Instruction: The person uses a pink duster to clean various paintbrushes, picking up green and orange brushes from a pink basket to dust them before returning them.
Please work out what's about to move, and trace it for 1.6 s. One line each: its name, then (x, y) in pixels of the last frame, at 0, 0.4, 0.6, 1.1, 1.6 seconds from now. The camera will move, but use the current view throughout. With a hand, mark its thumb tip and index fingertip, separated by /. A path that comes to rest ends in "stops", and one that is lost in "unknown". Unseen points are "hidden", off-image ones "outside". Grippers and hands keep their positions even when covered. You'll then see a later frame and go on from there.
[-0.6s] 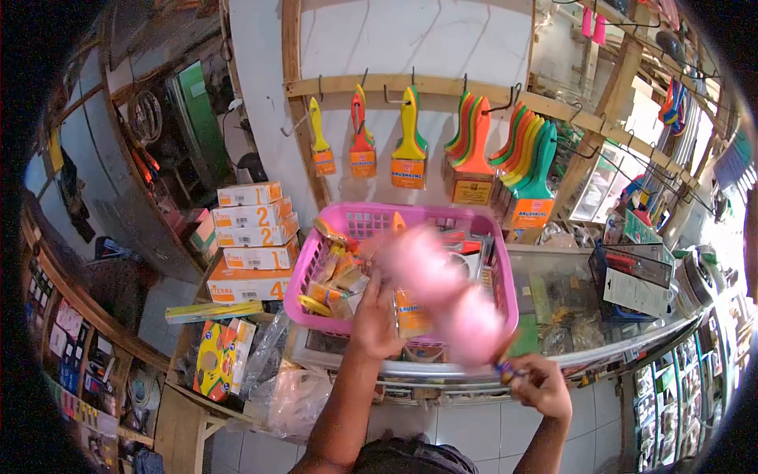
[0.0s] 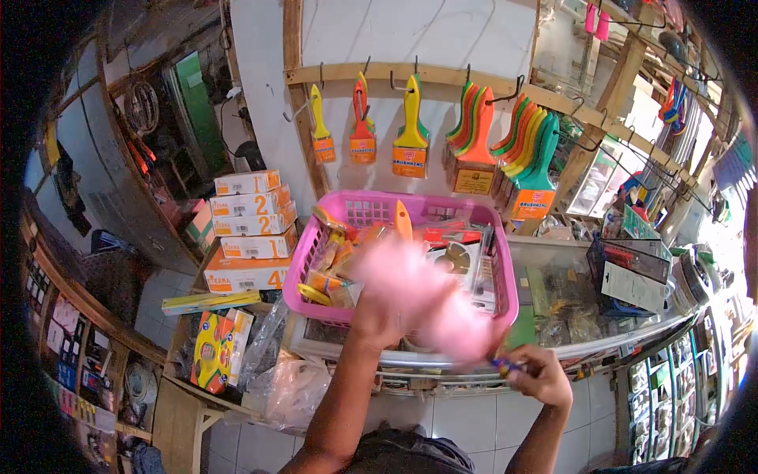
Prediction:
pink fluffy duster: (429, 303) (447, 281) (403, 388) (414, 393) (409, 369)
right hand: (509, 378)/(508, 363) (517, 365)/(508, 351) (513, 385)/(504, 370) (530, 381)/(524, 369) (522, 363)/(516, 351)

